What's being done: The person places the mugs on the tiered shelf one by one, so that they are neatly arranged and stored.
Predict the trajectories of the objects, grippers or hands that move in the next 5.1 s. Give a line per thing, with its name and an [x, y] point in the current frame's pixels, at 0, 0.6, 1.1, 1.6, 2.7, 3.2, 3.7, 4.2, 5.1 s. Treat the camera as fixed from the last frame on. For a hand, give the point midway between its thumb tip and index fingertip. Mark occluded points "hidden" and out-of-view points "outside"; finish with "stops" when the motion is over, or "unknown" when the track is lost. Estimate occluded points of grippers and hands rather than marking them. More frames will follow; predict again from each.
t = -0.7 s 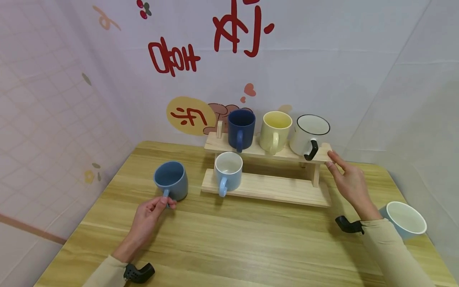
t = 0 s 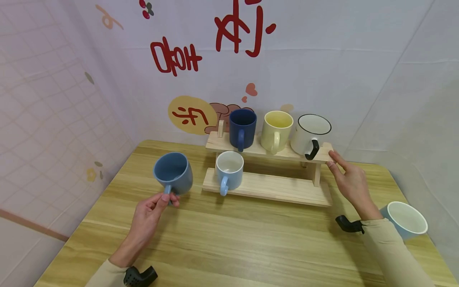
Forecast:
steel blue mug with blue interior: [174, 174] [185, 172] [201, 173] [224, 175] [264, 180] [263, 176] stops
left hand: [171, 199] [182, 203] [197, 206] [221, 210] [266, 211] [269, 203] [267, 199] [266, 198] [225, 195]

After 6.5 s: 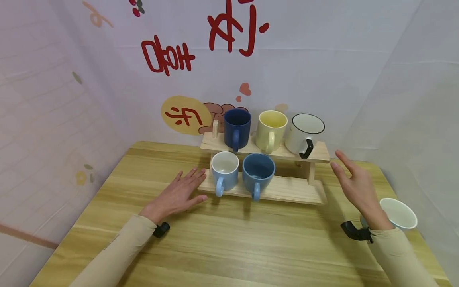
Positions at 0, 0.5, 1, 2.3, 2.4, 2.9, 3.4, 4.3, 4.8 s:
light blue mug with white interior: [397, 216] [397, 216] [397, 216] [397, 216] [397, 216] [397, 216] [401, 217] [378, 199] [342, 190]
right hand: [337, 158] [365, 175] [391, 199] [384, 235] [381, 233] [372, 228] [386, 233] [359, 225] [327, 216]

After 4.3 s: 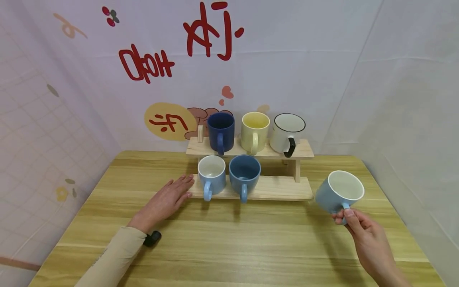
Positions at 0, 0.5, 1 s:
light blue mug with white interior: [340, 192] [308, 187] [289, 184]
right hand: [343, 219] [313, 211] [291, 206]

